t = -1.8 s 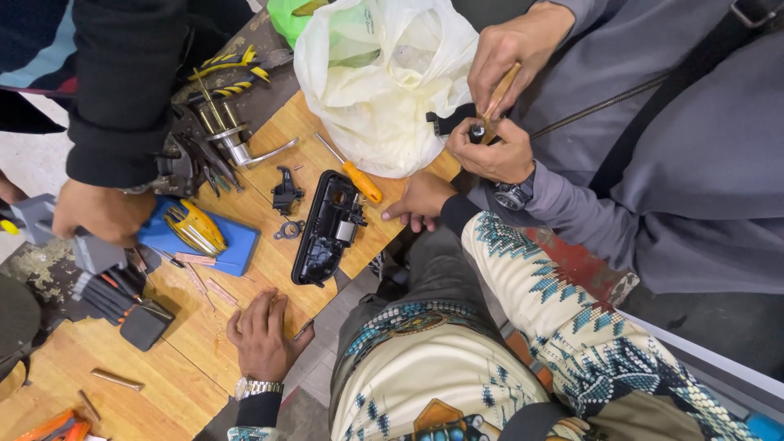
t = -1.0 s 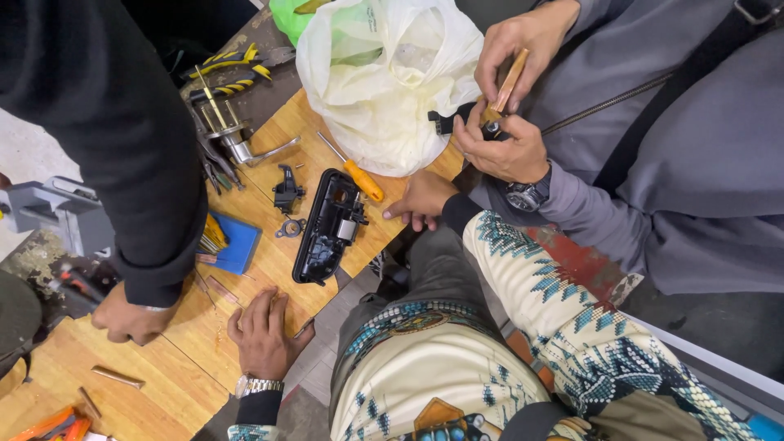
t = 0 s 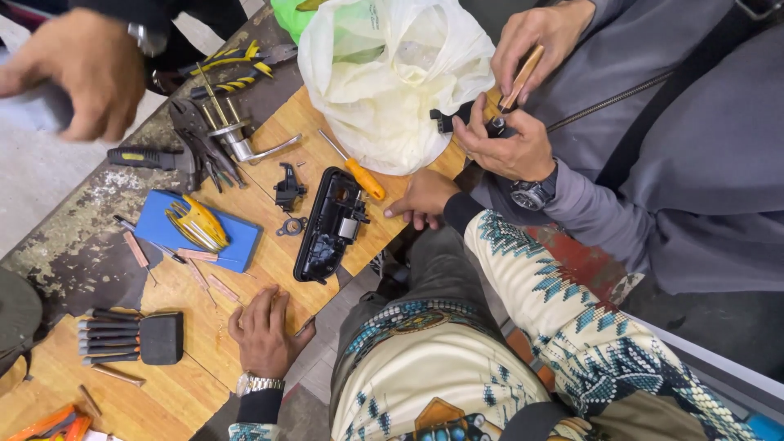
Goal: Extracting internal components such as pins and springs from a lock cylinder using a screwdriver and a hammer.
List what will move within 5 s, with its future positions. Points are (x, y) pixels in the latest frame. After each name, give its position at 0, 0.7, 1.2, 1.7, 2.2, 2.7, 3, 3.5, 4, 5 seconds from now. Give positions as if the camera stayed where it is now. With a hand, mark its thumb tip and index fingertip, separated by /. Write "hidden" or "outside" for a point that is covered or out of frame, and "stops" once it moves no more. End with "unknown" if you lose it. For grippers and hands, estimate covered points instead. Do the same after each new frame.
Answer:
left hand: (314, 317)/(284, 296) (314, 319)/(284, 296) (313, 319)/(284, 298) (315, 319)/(284, 296) (311, 321)/(286, 297) (308, 320)/(287, 297) (306, 322)/(286, 298) (315, 336)/(288, 320) (288, 351)/(275, 346) (155, 154)/(168, 145)
right hand: (382, 216)/(408, 223) (382, 216)/(408, 223) (430, 156)/(420, 163) (381, 217)/(408, 221) (388, 218)/(406, 222) stops

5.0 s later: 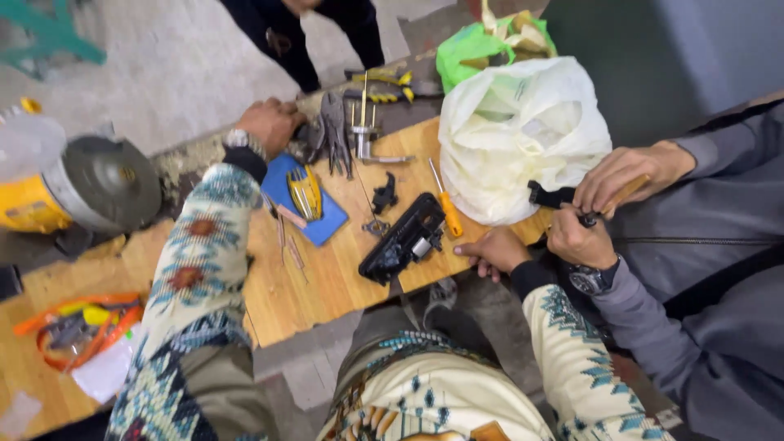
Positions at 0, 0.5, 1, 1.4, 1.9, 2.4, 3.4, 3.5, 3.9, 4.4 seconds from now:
stubby claw hammer: (304, 132) (369, 247) (516, 324) (570, 346) (559, 347) (523, 334) (464, 329) (463, 331) (485, 353) (477, 358)
left hand: (290, 124)/(301, 121) (377, 261)/(394, 232) (516, 350)/(530, 317) (490, 304)/(494, 288) (473, 298)/(469, 292) (429, 321)/(426, 309) (330, 309)/(312, 335) (328, 310)/(318, 333) (340, 336)/(341, 340) (337, 360)/(339, 365)
right hand: (457, 251)/(470, 262) (459, 290)/(462, 273) (506, 351)/(515, 331) (555, 355)/(568, 349) (543, 354)/(544, 348) (504, 346)/(510, 340) (449, 344)/(459, 310) (449, 347)/(457, 316) (467, 368)/(470, 337) (466, 378)/(471, 344)

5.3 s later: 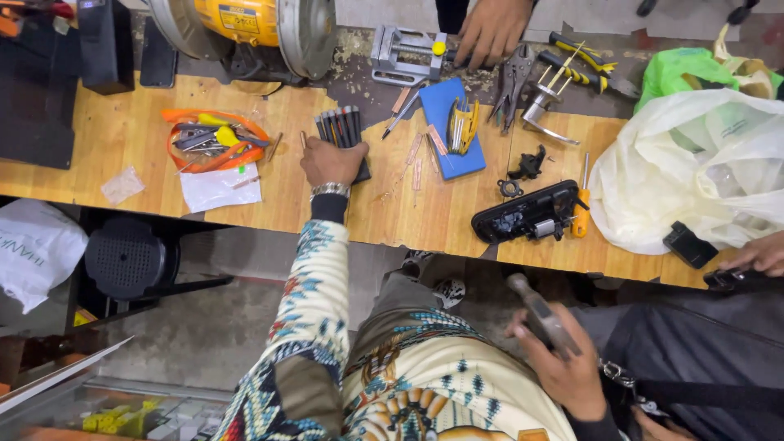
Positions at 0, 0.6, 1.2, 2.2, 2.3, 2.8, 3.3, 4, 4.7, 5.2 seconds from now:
stubby claw hammer: (543, 322) (491, 215) (543, 216) (666, 254) (703, 281) outside outside outside (732, 438) (717, 363)
precision screwdriver set in black holder: (344, 142) (412, 262) (432, 269) (352, 194) (334, 181) (337, 161) (339, 159) (348, 155) stops
small black screwdriver with orange cap: hidden (435, 252) (469, 261) (569, 244) (610, 253) (699, 285) (729, 303) (729, 357) (690, 391) (677, 323)
small lock cylinder: (723, 279) (723, 279) (723, 279) (723, 279) (723, 279) (723, 279) (723, 279) (643, 213) (605, 211) (608, 212)
copper-handled pick: (672, 214) (672, 214) (672, 214) (672, 214) (672, 214) (672, 214) (672, 214) (672, 214) (635, 211) (619, 233)
left hand: (364, 147)/(318, 146) (429, 288)/(420, 241) (437, 268)/(444, 240) (358, 187)/(348, 173) (343, 173)/(331, 164) (343, 155)/(331, 154) (342, 158)/(316, 155) (625, 240)/(658, 206) (589, 216)/(598, 206) (593, 218)/(605, 212)
right hand: (520, 327)/(518, 324) (445, 236)/(458, 215) (501, 227)/(508, 217) (590, 241)/(615, 237) (620, 253)/(649, 255) (710, 300)/(742, 306) (740, 317)/(770, 327) (739, 370)/(758, 388) (675, 382)/(708, 385) (672, 335)/(705, 337)

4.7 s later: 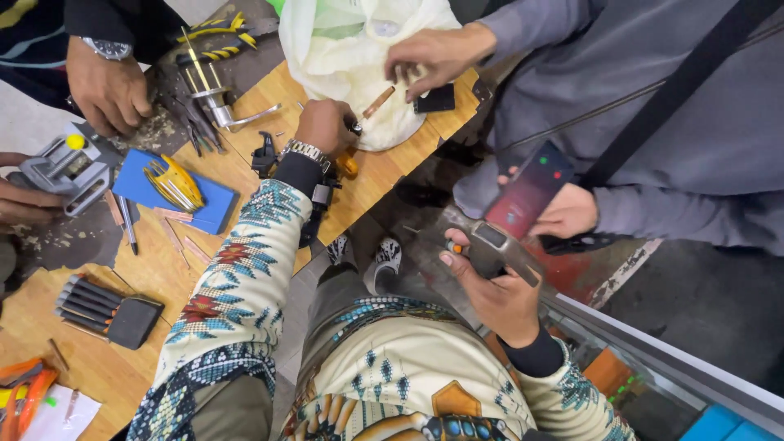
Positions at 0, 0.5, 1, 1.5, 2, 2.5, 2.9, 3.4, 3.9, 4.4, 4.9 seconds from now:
stubby claw hammer: (496, 251) (456, 200) (433, 136) (410, 121) (437, 121) (411, 91) (434, 95) (485, 151) (470, 177) (449, 192) (449, 200)
small black screwdriver with orange cap: (450, 245) (412, 196) (410, 177) (412, 170) (413, 162) (397, 138) (408, 140) (426, 190) (414, 204) (399, 208) (403, 214)
small lock cylinder: (354, 126) (351, 131) (352, 139) (354, 140) (353, 137) (343, 132) (353, 161) (382, 200) (388, 208) stops
copper-handled pick: (379, 102) (381, 131) (381, 151) (378, 139) (400, 140) (377, 117) (382, 123) stops
left hand: (353, 138)/(352, 124) (351, 141)/(354, 128) (348, 145)/(356, 135) (348, 148)/(356, 138) (348, 143)/(357, 132) (343, 137)/(350, 123) (349, 168)/(361, 149) (385, 207)/(391, 193) (390, 218)/(397, 202) stops
right hand: (438, 248)/(454, 229) (418, 207)/(434, 188) (401, 156)/(419, 151) (392, 143)/(398, 144) (414, 141)/(418, 146) (394, 106)/(397, 116) (415, 133)/(417, 110) (429, 198)/(447, 173) (414, 213)/(434, 194) (396, 221)/(412, 205) (402, 230)/(410, 214)

